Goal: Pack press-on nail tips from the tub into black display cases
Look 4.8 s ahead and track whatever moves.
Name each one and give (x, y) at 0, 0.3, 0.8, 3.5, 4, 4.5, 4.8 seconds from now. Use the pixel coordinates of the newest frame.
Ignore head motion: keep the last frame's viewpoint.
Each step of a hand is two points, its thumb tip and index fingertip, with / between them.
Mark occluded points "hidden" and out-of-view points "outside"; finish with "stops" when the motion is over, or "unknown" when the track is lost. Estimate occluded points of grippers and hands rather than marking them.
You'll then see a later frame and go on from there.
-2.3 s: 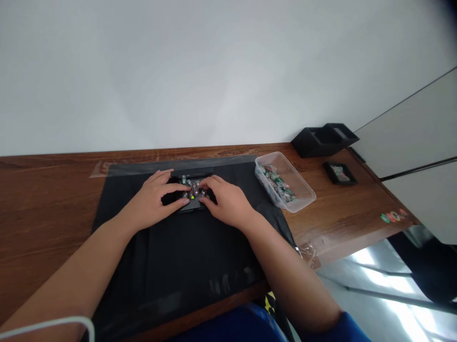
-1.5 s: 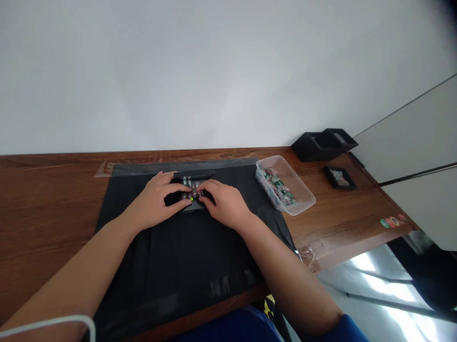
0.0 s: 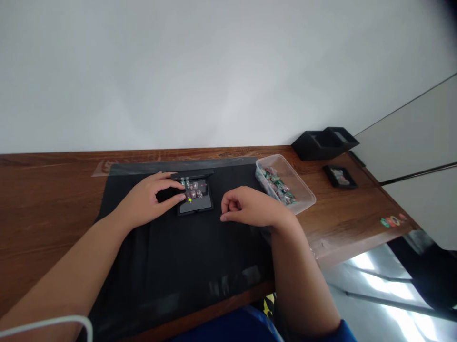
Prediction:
small press-on nail tip: (223, 215) (207, 198) (202, 190) hidden hidden hidden hidden
right hand: (223, 219)/(226, 216) (207, 199)/(211, 200) (203, 188)/(206, 194) (204, 183)/(205, 193) (209, 175)/(211, 187) (207, 182)/(206, 167) (207, 180)/(207, 182)

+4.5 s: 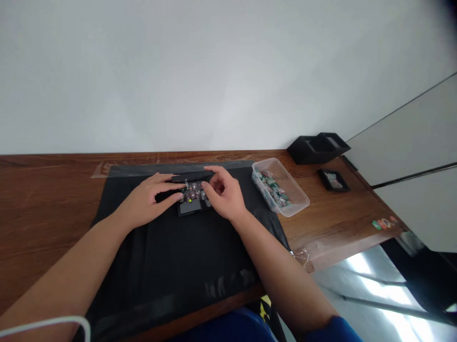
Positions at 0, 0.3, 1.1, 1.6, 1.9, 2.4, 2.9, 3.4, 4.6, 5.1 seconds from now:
black display case filled with nail tips: (193, 197) (192, 198) (191, 198) (185, 197) (185, 201) (186, 202) (185, 202) (185, 202) (192, 191) (193, 184)
left hand: (181, 196)/(185, 186) (175, 190)/(167, 193) (178, 197)/(175, 178) (160, 193)/(173, 177) (174, 196)/(180, 182) (175, 214)/(179, 181) (173, 215)/(178, 180) (173, 215)/(178, 180) (177, 193)/(175, 187) (183, 187)/(182, 181)
right hand: (204, 184)/(204, 170) (205, 182)/(204, 184) (200, 183)/(206, 188) (192, 212)/(201, 209) (193, 222)/(197, 216) (193, 224)/(199, 218) (193, 225)/(203, 218) (194, 225)/(202, 217) (216, 195)/(193, 181) (209, 170)/(195, 188)

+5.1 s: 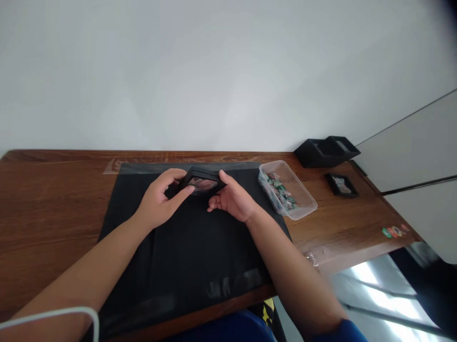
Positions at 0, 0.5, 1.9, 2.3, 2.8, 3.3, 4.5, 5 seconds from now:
black display case filled with nail tips: (201, 183) (197, 179) (221, 184) (343, 191) (356, 228) (366, 241) (365, 242) (368, 235)
left hand: (191, 186)/(190, 180) (191, 184)/(187, 184) (165, 169)/(182, 165) (145, 164)/(184, 168) (152, 166)/(188, 174) (161, 170)/(192, 181) (162, 173)/(193, 185) (175, 178)/(191, 187)
right hand: (218, 170)/(203, 188) (210, 174)/(205, 191) (209, 198)/(233, 204) (323, 205)/(337, 221) (381, 261)/(371, 259) (447, 295)/(408, 291) (442, 274)/(422, 276) (410, 244)/(421, 252)

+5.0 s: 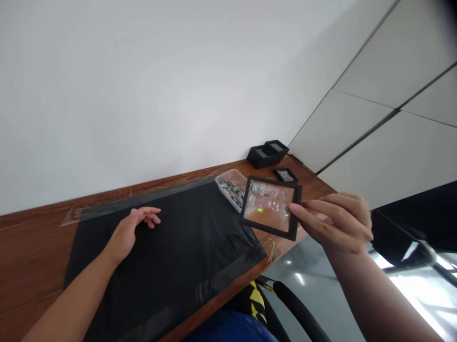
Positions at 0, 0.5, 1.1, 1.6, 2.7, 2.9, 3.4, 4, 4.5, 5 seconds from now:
black display case filled with nail tips: (271, 207) (290, 192) (305, 190) (289, 173) stops
empty black display case: (260, 152) (260, 152) (260, 152) (260, 152) (258, 153) (258, 149) (159, 176) (140, 194) (154, 198) (159, 205)
left hand: (138, 208)/(158, 212) (144, 210)/(159, 214) (146, 211)/(159, 221) (151, 214)/(161, 220) (156, 217)/(164, 223) (150, 214)/(163, 221) (150, 215)/(161, 207) (158, 225)/(113, 192) (154, 221)/(124, 193) (151, 213)/(154, 203)
right hand: (293, 205)/(289, 208) (302, 197)/(298, 196) (312, 200)/(312, 198) (293, 183)/(296, 180) (262, 161)/(262, 156) (264, 160)/(262, 155) (174, 192)/(179, 189) (161, 201)/(159, 201) (172, 193)/(169, 194) (181, 183)/(175, 200)

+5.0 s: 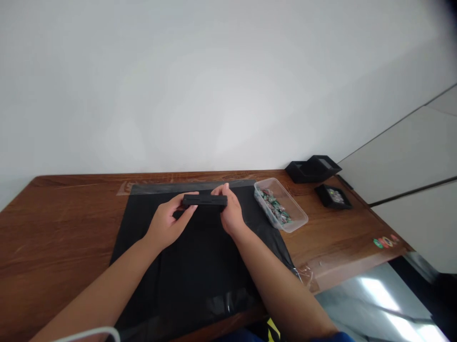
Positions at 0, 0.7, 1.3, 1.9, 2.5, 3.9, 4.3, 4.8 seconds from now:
empty black display case: (205, 200) (195, 206) (202, 209) (195, 217) (189, 211) (186, 222) (186, 223) (189, 203)
left hand: (194, 206)/(196, 196) (189, 207)/(192, 203) (197, 215)/(200, 209) (188, 242)/(195, 199) (185, 236)/(190, 196) (183, 255)/(195, 208) (183, 259)/(198, 205) (191, 210)/(177, 195)
right hand: (228, 182)/(217, 198) (199, 219)/(218, 182) (198, 217)/(223, 181) (184, 251)/(203, 186) (178, 241)/(200, 195) (180, 262)/(190, 205) (178, 267)/(192, 206) (187, 229)/(193, 195)

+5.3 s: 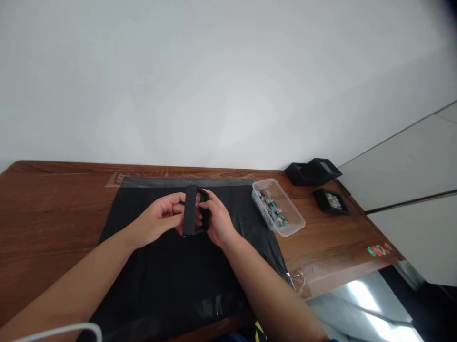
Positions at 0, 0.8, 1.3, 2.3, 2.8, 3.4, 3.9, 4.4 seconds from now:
empty black display case: (194, 210) (191, 228) (186, 221) (182, 205) (185, 205) (192, 208) (189, 225) (193, 229)
left hand: (191, 216)/(193, 209) (191, 222)/(188, 220) (186, 222)/(163, 234) (185, 218)/(171, 226) (186, 221)/(172, 229) (183, 217)/(166, 229) (189, 215)/(180, 235) (191, 219)/(175, 238)
right hand: (202, 205)/(200, 191) (175, 225)/(181, 202) (193, 212)/(200, 212) (187, 222)/(194, 217) (193, 226)/(200, 222) (184, 227)/(196, 233) (185, 226)/(195, 232) (186, 237)/(200, 237)

